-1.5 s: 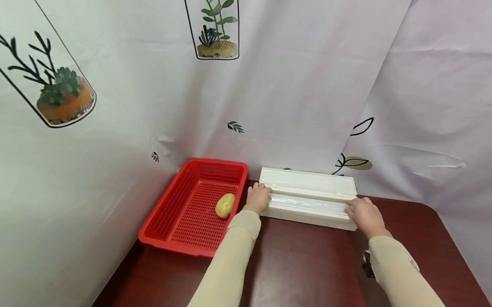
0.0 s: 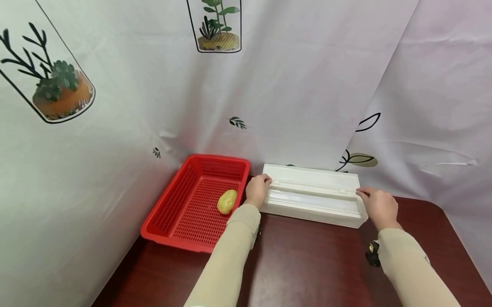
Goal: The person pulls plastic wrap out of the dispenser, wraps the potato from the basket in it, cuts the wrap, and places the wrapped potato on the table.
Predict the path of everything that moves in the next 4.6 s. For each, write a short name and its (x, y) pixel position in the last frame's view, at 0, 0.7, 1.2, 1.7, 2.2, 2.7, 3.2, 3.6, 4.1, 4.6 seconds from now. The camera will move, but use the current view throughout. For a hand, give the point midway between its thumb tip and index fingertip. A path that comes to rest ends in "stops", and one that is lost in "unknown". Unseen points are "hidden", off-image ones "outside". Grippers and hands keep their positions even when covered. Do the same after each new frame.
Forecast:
clear plastic wrap sheet: (314, 194) (316, 186) (319, 181) (320, 174) (323, 168) (325, 164) (329, 169) (333, 191) (338, 187) (340, 234)
left hand: (269, 182) (268, 167) (268, 155) (268, 141) (268, 130) (265, 122) (261, 129) (256, 166) (257, 156) (253, 222)
right hand: (359, 193) (367, 177) (374, 165) (384, 150) (398, 136) (410, 129) (428, 140) (442, 190) (458, 179) (459, 254)

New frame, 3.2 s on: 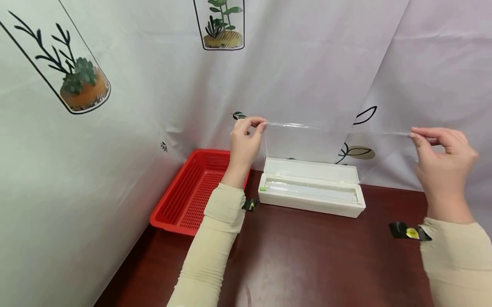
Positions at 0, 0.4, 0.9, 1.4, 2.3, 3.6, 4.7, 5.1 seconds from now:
clear plastic wrap sheet: (326, 158) (329, 177) (333, 171) (335, 214) (313, 257) stops
left hand: (263, 121) (259, 154) (260, 144) (256, 204) (256, 277) (254, 274) (225, 186) (230, 184)
right hand: (416, 129) (428, 173) (440, 161) (441, 228) outside (358, 294) (367, 269) (364, 262)

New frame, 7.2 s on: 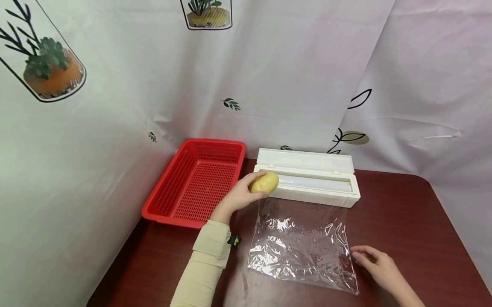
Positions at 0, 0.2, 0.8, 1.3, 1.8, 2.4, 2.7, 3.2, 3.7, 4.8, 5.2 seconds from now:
yellow potato: (264, 183) (270, 187) (289, 203) (302, 219) (306, 230) (305, 228) (305, 227) (304, 228) (289, 224) stops
left hand: (263, 184) (268, 187) (289, 204) (299, 221) (302, 232) (301, 231) (302, 232) (301, 232) (288, 203) (253, 184) (252, 184)
right hand: (352, 255) (352, 255) (352, 257) (352, 258) (352, 261) (352, 260) (351, 260) (352, 260) (332, 222) (252, 182) (254, 185)

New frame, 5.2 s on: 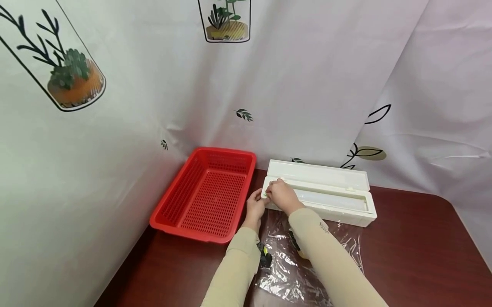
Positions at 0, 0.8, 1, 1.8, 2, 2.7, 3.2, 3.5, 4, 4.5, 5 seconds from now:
green slide cutter: hidden hidden hidden hidden hidden (313, 202) (331, 205) (339, 205) (346, 207) (361, 209) (370, 211)
right hand: (264, 197) (270, 196) (277, 197) (293, 200) (299, 201) (311, 204) (331, 207) (339, 208) (346, 210) (362, 213) (374, 213)

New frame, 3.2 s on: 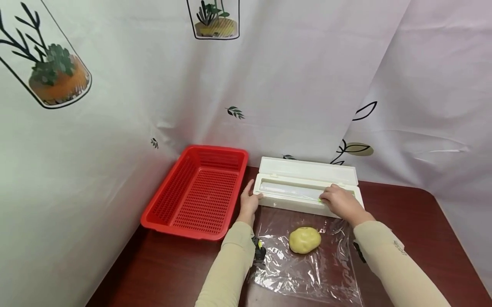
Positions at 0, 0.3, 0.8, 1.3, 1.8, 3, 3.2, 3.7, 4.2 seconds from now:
green slide cutter: (321, 200) (329, 201) (335, 202) (350, 204) (358, 205) hidden hidden hidden (360, 205)
left hand: (254, 189) (254, 191) (255, 192) (255, 191) (256, 191) (263, 195) (259, 194) (251, 198) (263, 267)
right hand: (321, 202) (328, 203) (335, 204) (350, 207) (362, 207) (349, 213) (351, 211) (361, 205) (353, 291)

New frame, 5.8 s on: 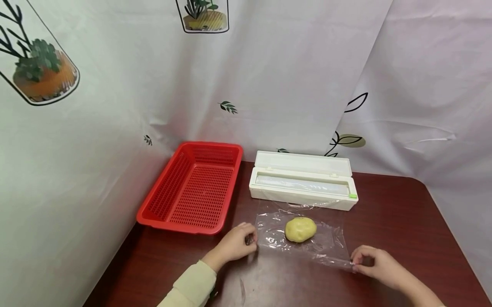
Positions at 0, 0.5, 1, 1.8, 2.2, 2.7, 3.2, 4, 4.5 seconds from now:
clear plastic wrap sheet: (302, 235) (303, 228) (302, 224) (303, 227) (302, 226) (302, 225) (304, 226) (303, 232) (303, 233)
left hand: (250, 247) (254, 216) (258, 209) (262, 221) (256, 214) (255, 197) (260, 198) (254, 220) (261, 225)
right hand: (354, 271) (351, 235) (347, 223) (343, 234) (347, 232) (342, 211) (345, 207) (351, 241) (339, 248)

